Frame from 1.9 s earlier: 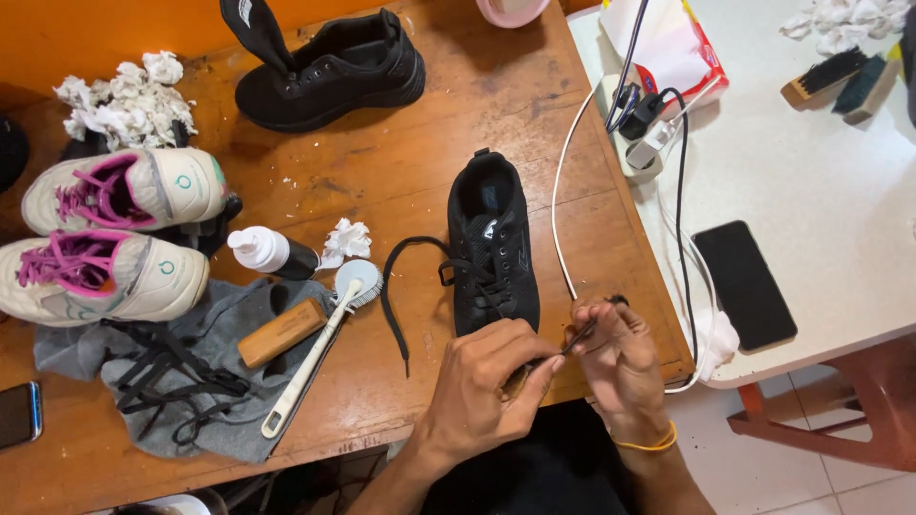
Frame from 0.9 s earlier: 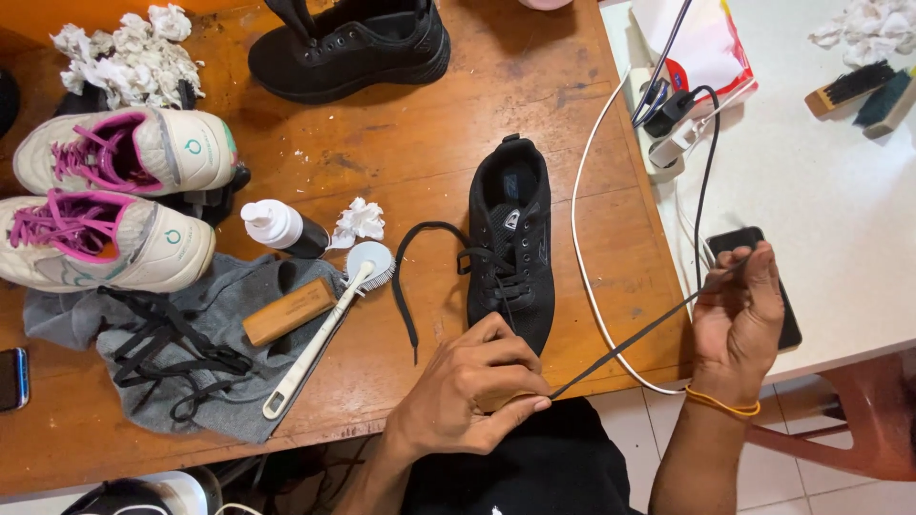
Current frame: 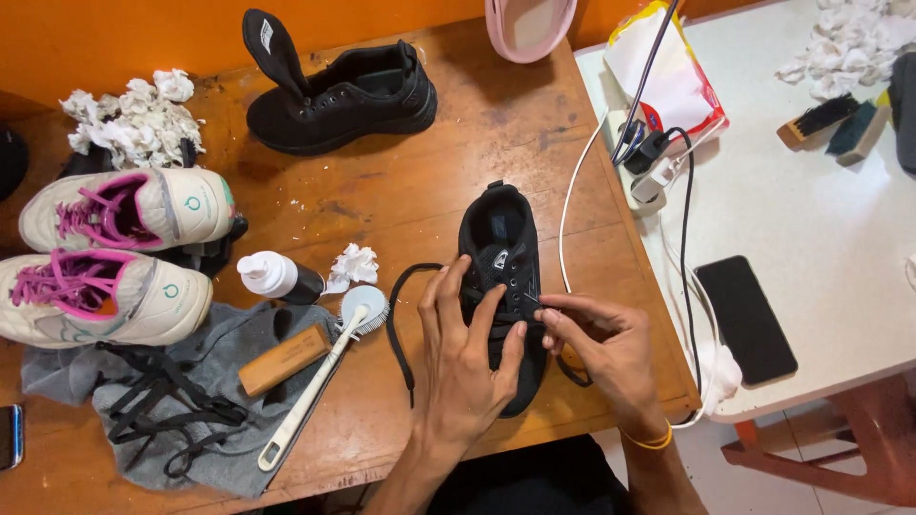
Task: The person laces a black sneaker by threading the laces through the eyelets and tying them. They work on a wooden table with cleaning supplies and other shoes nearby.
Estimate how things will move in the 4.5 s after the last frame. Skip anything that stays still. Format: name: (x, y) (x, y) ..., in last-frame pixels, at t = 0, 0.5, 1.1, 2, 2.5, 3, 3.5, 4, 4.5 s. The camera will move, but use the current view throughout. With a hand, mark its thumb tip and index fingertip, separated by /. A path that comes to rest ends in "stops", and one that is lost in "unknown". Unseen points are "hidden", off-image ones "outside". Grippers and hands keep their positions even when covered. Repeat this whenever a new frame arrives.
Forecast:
black shoelace: (524, 303) (521, 303) (519, 303) (517, 318) (516, 312) (422, 297) (407, 319) (458, 318) (474, 313)
left hand: (520, 323)/(502, 287) (502, 310)/(502, 293) (504, 316)/(511, 290) (511, 303)/(513, 307) (501, 300)/(497, 300) (190, 303)/(191, 295) (196, 370)/(200, 370) (465, 349)/(448, 331) (464, 291)/(451, 299)
right hand: (544, 316)/(537, 298) (530, 299)/(532, 295) (526, 299)/(530, 295) (500, 258)/(501, 257) (512, 257)/(524, 273) (516, 263)/(532, 280) (504, 271)/(504, 262) (526, 290)/(494, 269) (463, 342)/(508, 241)

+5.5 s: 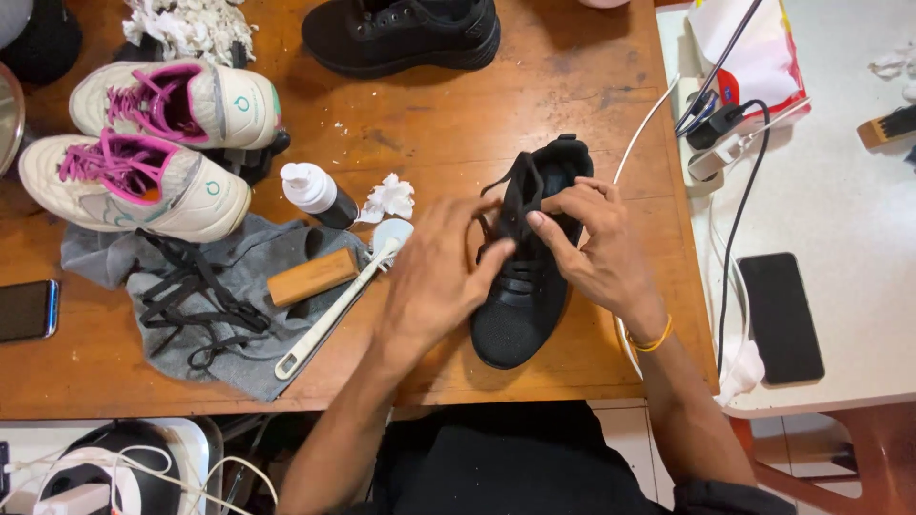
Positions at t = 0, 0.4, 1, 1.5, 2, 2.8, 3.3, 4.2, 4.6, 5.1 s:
black shoelace: (511, 255) (511, 246) (442, 260) (452, 255) (467, 364) (501, 284) (504, 287) (532, 255) (581, 251) (576, 253)
left hand: (510, 245)/(494, 205) (509, 243)/(513, 233) (426, 182)/(424, 191) (347, 284)/(365, 275) (391, 247)/(403, 233) (490, 240)/(494, 228) (502, 249)/(499, 229) (509, 267)/(504, 233) stops
right hand: (531, 218)/(536, 214) (520, 229)/(519, 209) (472, 288)/(451, 284) (517, 257)/(511, 274) (527, 476)/(523, 464) (519, 254)/(510, 243) (512, 255)/(514, 253) (569, 247)/(570, 246) (863, 261)/(855, 266) unknown

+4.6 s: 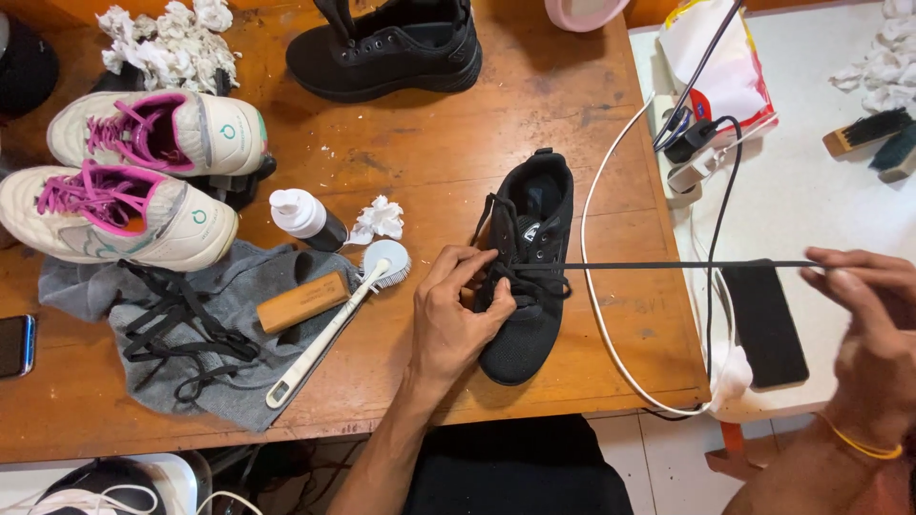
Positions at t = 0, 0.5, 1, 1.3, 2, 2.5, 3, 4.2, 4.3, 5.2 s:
black sneaker: (527, 267) (524, 268) (526, 271) (525, 269) (517, 270) (518, 268) (518, 270) (514, 273) (513, 278) (499, 286)
black shoelace: (572, 266) (569, 270) (565, 275) (547, 273) (511, 278) (509, 269) (511, 265) (521, 285) (539, 283) (558, 311)
left hand: (503, 281)/(497, 251) (502, 281)/(494, 253) (504, 282)/(496, 260) (498, 269)/(507, 263) (489, 257)/(499, 251) (499, 279)/(495, 259) (512, 290)/(493, 248) (484, 300)/(477, 254) (483, 304)/(476, 257) (536, 302)/(530, 322)

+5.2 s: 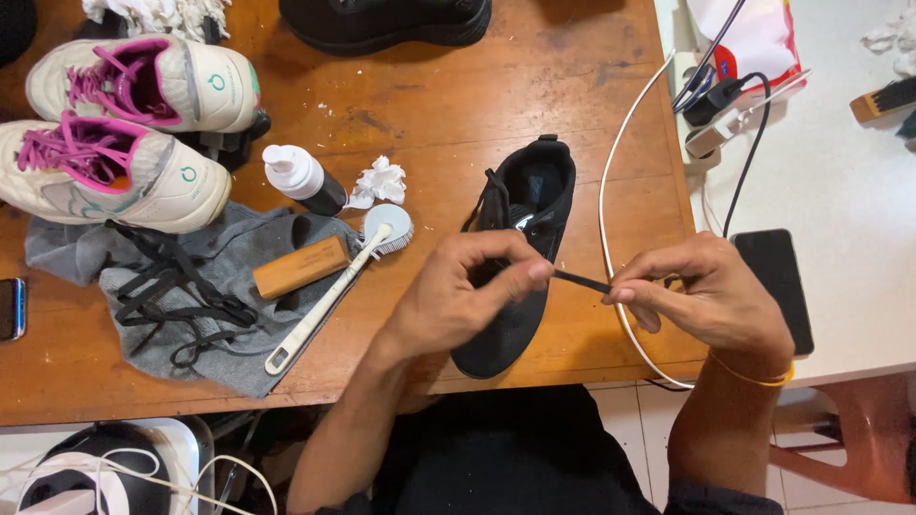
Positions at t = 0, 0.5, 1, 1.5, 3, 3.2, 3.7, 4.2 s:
black shoelace: (572, 278) (609, 253) (602, 258) (595, 259) (565, 293) (565, 306) (556, 295) (544, 285)
left hand: (551, 267)/(544, 288) (590, 253)/(594, 272) (627, 229)/(628, 247) (580, 240)/(588, 263) (543, 297)/(563, 272) (551, 306)/(568, 282) (546, 296)/(558, 284) (527, 272)/(546, 246)
right hand: (612, 293)/(617, 308) (679, 256)/(662, 251) (480, 307)/(544, 235) (585, 283)/(575, 280) (619, 289)/(588, 303) (625, 308)/(594, 325) (551, 307)/(549, 275) (557, 278)/(548, 268)

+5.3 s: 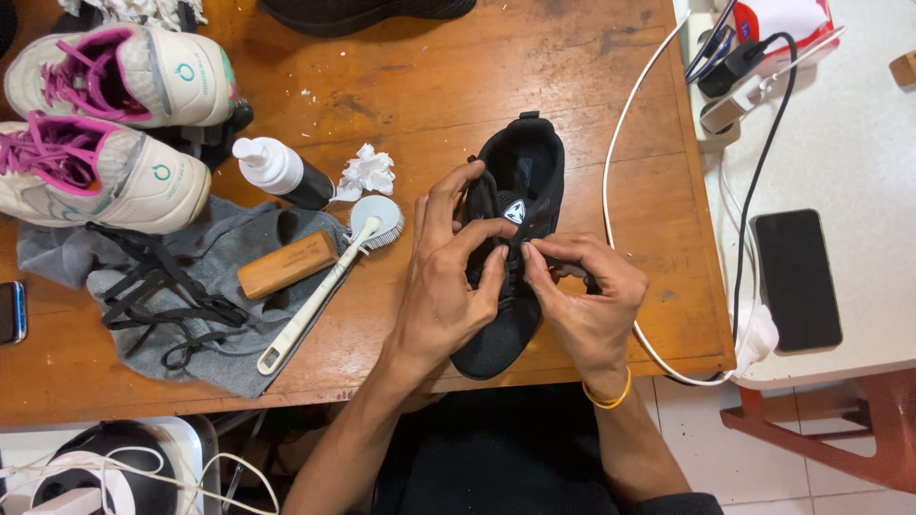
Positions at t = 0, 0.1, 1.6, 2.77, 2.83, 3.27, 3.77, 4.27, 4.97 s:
black shoelace: (518, 265) (516, 261) (497, 258) hidden hidden hidden (456, 208) (530, 203) (469, 248)
left hand: (497, 248)/(511, 233) (497, 247)/(510, 233) (483, 219)/(484, 222) unknown
right hand: (523, 246)/(529, 239) (522, 241)/(524, 238) (506, 246)/(523, 199) (533, 219)/(530, 220) (536, 220)/(529, 224) (513, 224)/(516, 216) (477, 242)/(483, 227) (559, 209)/(563, 213) (531, 213)/(508, 215)

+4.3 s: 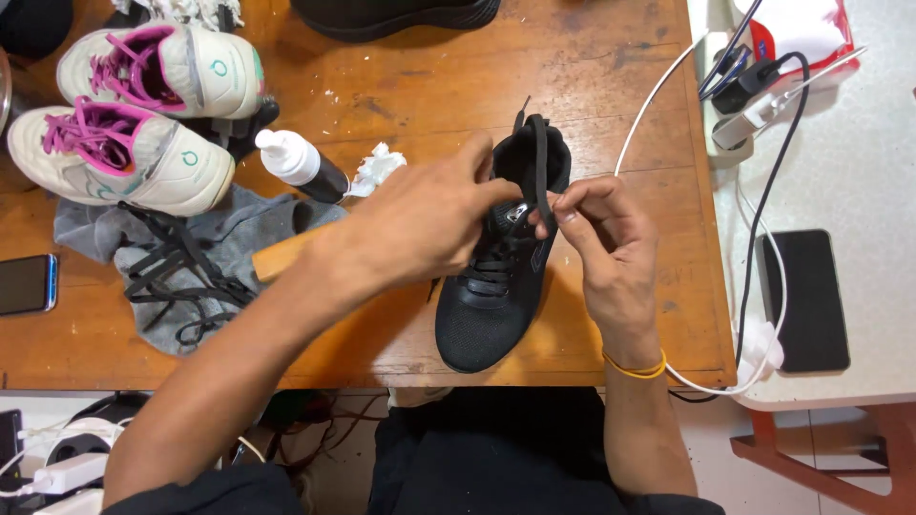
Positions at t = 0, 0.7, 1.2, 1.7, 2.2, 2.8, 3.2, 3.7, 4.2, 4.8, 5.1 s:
black shoelace: (532, 200) (469, 238) (407, 242) (444, 245) (417, 245) (432, 236) (467, 224) (439, 232) (450, 252) (476, 229) (479, 230)
left hand: (481, 222)/(517, 197) (431, 243)/(433, 231) (307, 239)/(335, 229) (300, 197)/(311, 182) (173, 159)/(189, 154) (201, 157)/(236, 158) (238, 153)/(262, 148) (174, 132)/(194, 117) (358, 191)/(391, 204) (451, 216)/(449, 213) (467, 222)/(459, 216)
right hand: (559, 206)/(562, 210) (532, 208)/(509, 210) (464, 263)/(445, 227) (498, 266)/(499, 271) (451, 245)/(488, 223) (484, 227)/(485, 212) (536, 187)/(528, 180) (481, 230)/(462, 227) (500, 229)/(499, 228) (493, 238)/(508, 232) (502, 232)/(497, 216)

